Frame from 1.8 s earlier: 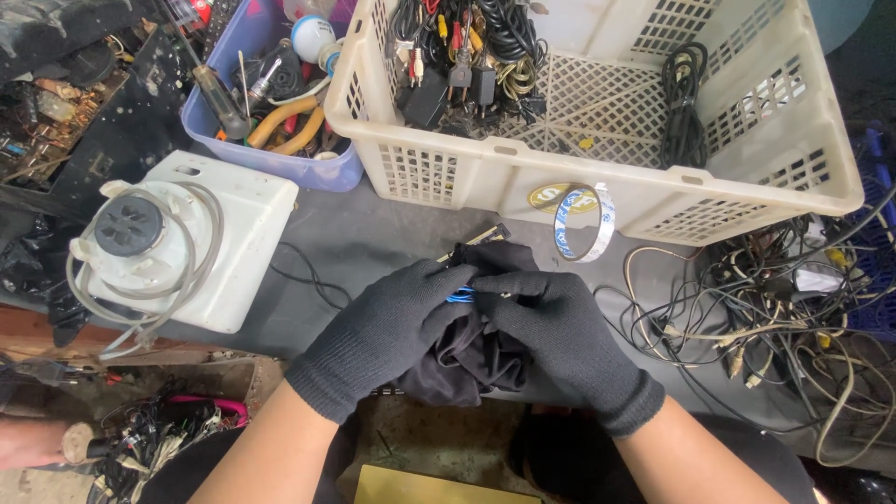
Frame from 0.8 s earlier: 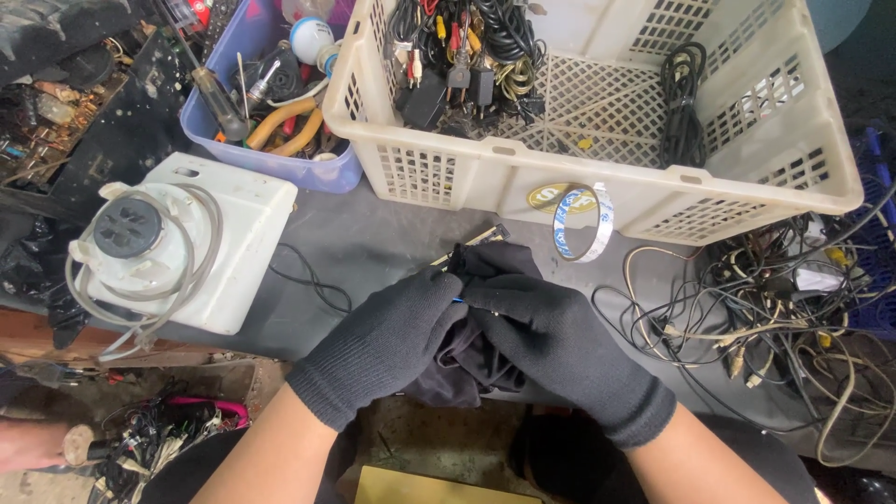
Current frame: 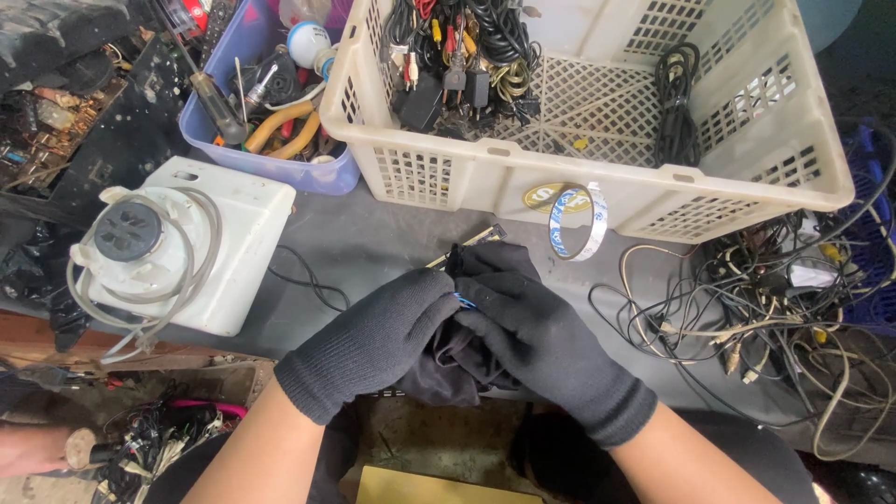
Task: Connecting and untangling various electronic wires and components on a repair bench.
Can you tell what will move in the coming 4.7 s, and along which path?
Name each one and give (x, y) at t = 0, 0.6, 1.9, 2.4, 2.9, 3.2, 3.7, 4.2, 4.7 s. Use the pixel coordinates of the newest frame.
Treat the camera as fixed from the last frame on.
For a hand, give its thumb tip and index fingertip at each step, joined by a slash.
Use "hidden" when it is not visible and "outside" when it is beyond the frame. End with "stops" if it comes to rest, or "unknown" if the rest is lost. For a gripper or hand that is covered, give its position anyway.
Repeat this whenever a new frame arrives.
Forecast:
blue wire bundle with connector: (465, 300) (534, 284) (640, 224) (619, 223) (622, 230) (613, 252) (614, 253) (613, 237) (613, 234)
clear tape roll with blue-white core: (577, 223) (577, 223) (615, 216) (613, 212) (622, 227) (617, 241) (604, 246) (596, 254) (605, 253)
left hand: (465, 302)/(465, 288) (543, 295)/(539, 291) (626, 222)/(614, 217) (614, 202)/(603, 193) (619, 226)/(606, 206) (625, 255)/(608, 214) (622, 232)/(587, 214) (577, 282)/(585, 238) (577, 285)/(593, 249)
right hand: (453, 313)/(448, 277) (562, 302)/(545, 295) (666, 235)/(648, 214) (646, 241)/(626, 223) (646, 246)/(628, 225) (625, 257)/(606, 237) (618, 258)/(604, 241) (635, 246)/(625, 223) (619, 251)/(624, 210)

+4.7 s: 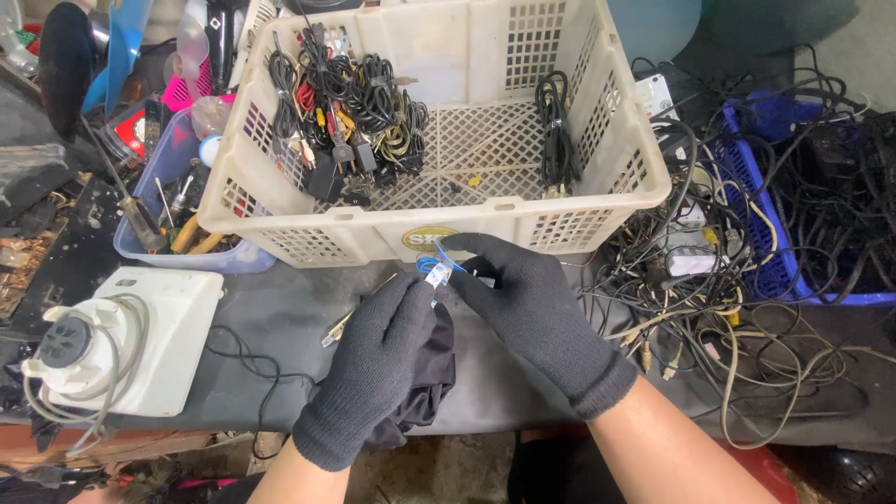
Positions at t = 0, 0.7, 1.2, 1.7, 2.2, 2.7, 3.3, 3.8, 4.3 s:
blue wire bundle with connector: (440, 263) (451, 278) (446, 277) (456, 286) (451, 275) (439, 275) (434, 258) (417, 270) (422, 270)
clear tape roll with blue-white core: (437, 281) (432, 281) (420, 280) (430, 292) (424, 302) (430, 316) (425, 295) (413, 305) (415, 310)
left hand: (424, 313)/(428, 280) (417, 297)/(428, 280) (400, 276)/(422, 300) (408, 314)/(408, 279) (400, 300)/(410, 302) (405, 327)/(420, 333) (407, 328)/(431, 316) (397, 338)/(414, 340) (397, 341)/(423, 330)
right hand: (450, 277)/(444, 241) (453, 285)/(435, 245) (454, 287)/(435, 237) (445, 302)/(437, 241) (456, 284)/(440, 258) (454, 284)/(444, 274) (447, 269)/(432, 259) (432, 278)/(427, 289) (449, 295)/(425, 273)

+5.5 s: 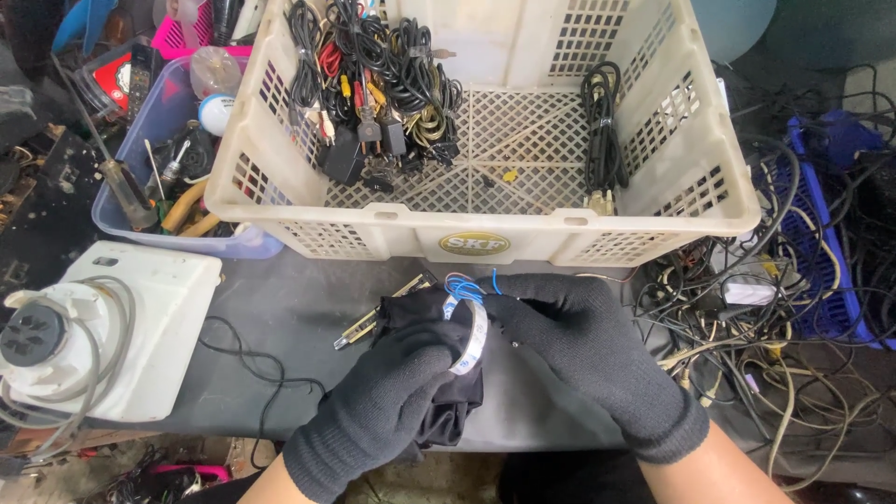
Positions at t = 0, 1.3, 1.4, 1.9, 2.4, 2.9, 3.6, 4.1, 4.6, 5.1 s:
blue wire bundle with connector: (468, 288) (467, 298) (469, 297) (470, 293) (450, 308) (433, 342) (437, 348) (451, 337) (435, 341) (436, 338)
clear tape roll with blue-white core: (465, 333) (465, 337) (466, 337) (463, 331) (448, 350) (434, 371) (441, 373) (436, 372) (431, 372) (425, 373)
left hand: (442, 369)/(464, 355) (442, 369)/(466, 356) (443, 368)/(471, 352) (445, 362)/(462, 352) (449, 367)/(444, 338) (444, 351)/(448, 328) (434, 353)/(448, 326) (427, 343)/(432, 332) (426, 343)/(424, 338) (422, 339)/(418, 355)
right hand: (487, 307)/(468, 287) (479, 306)/(471, 320) (480, 304)/(468, 318) (487, 297)/(459, 305) (466, 312)/(445, 329) (445, 338)/(430, 350) (442, 350)/(424, 347) (435, 349)/(418, 330) (433, 356)/(412, 328) (425, 351)/(408, 333)

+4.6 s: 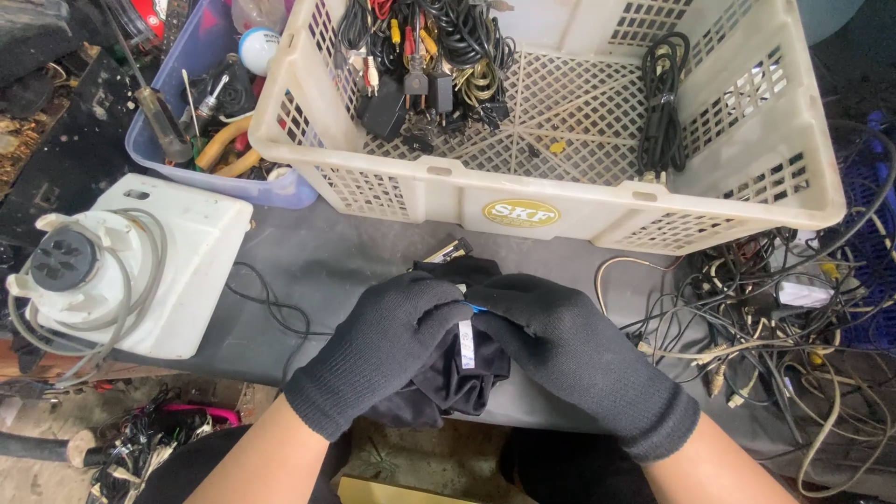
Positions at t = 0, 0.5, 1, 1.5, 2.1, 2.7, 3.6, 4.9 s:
blue wire bundle with connector: (476, 308) (476, 305) (468, 301) (471, 304) (471, 316) (505, 337) (482, 304) (456, 305)
clear tape roll with blue-white core: (466, 339) (460, 340) (463, 337) (465, 338) (466, 337) (466, 329) (464, 319) (461, 309)
left hand: (464, 310)/(462, 304) (460, 305)/(453, 320) (464, 298)/(466, 286) (466, 318)/(475, 284) (471, 338)/(485, 300) (471, 316)/(499, 287) (450, 322)/(459, 290) (464, 314)/(477, 276)
right hand: (477, 322)/(456, 291) (467, 317)/(450, 296) (472, 304)/(461, 286) (479, 309)/(462, 295) (475, 314)/(460, 302) (473, 333)/(463, 318) (469, 327)/(466, 287) (470, 306)/(465, 286)

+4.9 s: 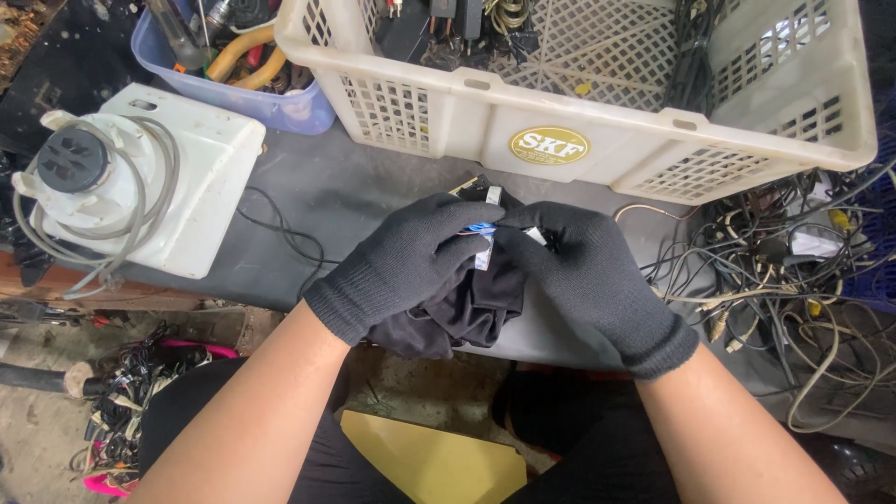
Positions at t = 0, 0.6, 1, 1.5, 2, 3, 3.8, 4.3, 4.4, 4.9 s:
blue wire bundle with connector: (483, 230) (493, 229) (489, 241) (498, 250) (489, 234) (486, 224) (478, 234) (488, 241) (484, 240) (485, 230)
clear tape roll with blue-white core: (487, 235) (489, 235) (487, 215) (478, 215) (482, 249) (484, 238) (479, 244) (488, 213) (487, 214) (481, 217)
left hand: (491, 239)/(505, 203) (500, 248)/(516, 193) (498, 248)/(508, 217) (491, 251)/(496, 235) (491, 238)/(488, 220) (499, 217)/(489, 175) (492, 243)/(498, 201) (489, 247)/(499, 226) (488, 244)/(498, 223) (483, 237)/(492, 213)
right hand: (500, 229)/(494, 211) (509, 221)/(500, 223) (509, 237)/(502, 241) (507, 236)/(493, 244) (495, 250)/(482, 207) (497, 219)/(486, 222) (488, 228)/(475, 226) (508, 245)/(492, 244) (504, 239)/(492, 251) (496, 232)/(491, 208)

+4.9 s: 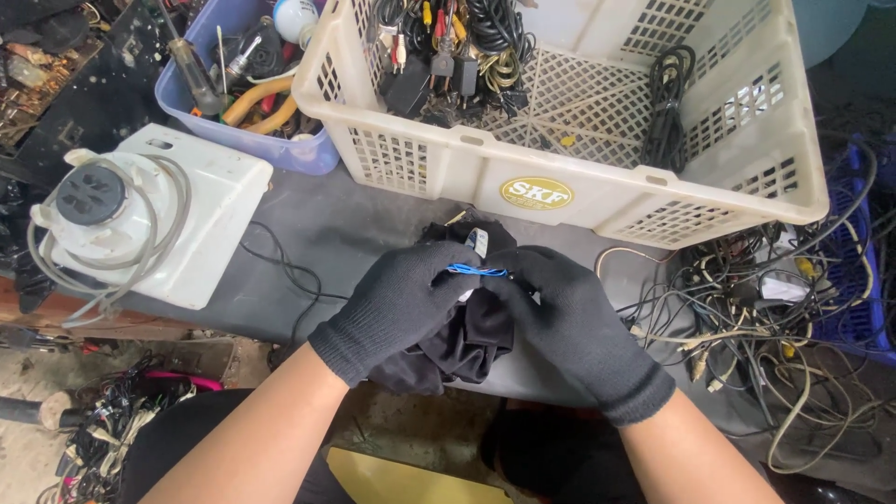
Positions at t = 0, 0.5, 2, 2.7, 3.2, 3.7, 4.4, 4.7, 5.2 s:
blue wire bundle with connector: (476, 270) (475, 267) (502, 272) (564, 158) (564, 138) (558, 144) (569, 143) stops
clear tape roll with blue-white core: (473, 258) (488, 246) (484, 298) (558, 216) (569, 209) (566, 215) (562, 215) (562, 214) (557, 222)
left hand: (475, 277)/(483, 254) (485, 270)/(490, 246) (507, 275)/(510, 236) (561, 227)/(552, 234) (575, 224)/(550, 262) (578, 236)/(552, 264) (572, 234)/(562, 250) (568, 233)/(541, 267) (472, 199)/(474, 214)
right hand: (486, 274)/(482, 251) (492, 270)/(487, 271) (493, 284)/(488, 255) (590, 146)/(589, 146) (588, 125)/(584, 129) (580, 137)/(570, 139) (570, 146)/(570, 155) (572, 144)/(579, 137) (606, 126)/(617, 105)

